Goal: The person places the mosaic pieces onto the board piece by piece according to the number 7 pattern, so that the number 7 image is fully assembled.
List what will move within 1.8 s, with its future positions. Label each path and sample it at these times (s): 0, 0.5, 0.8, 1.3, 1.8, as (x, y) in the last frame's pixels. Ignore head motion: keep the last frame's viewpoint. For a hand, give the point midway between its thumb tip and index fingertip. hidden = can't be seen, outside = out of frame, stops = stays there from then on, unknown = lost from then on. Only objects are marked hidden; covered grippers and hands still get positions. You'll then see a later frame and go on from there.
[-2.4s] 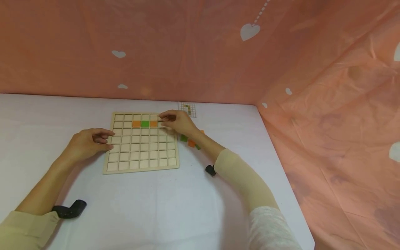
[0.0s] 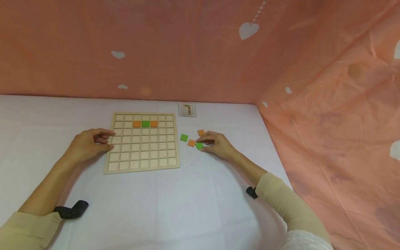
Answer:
green square mosaic tile: (199, 146) (199, 146) (198, 142) (188, 132) (176, 126)
right hand: (196, 146) (196, 146) (194, 143) (185, 132) (172, 127)

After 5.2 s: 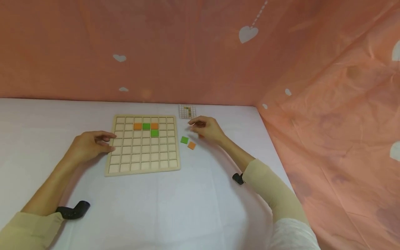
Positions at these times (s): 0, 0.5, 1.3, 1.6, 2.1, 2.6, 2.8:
orange square mosaic tile: hidden (201, 135) (200, 135) (200, 133) (190, 129) (177, 131) (171, 133)
right hand: (188, 127) (198, 131) (197, 134) (196, 132) (187, 129) (173, 131) (168, 132)

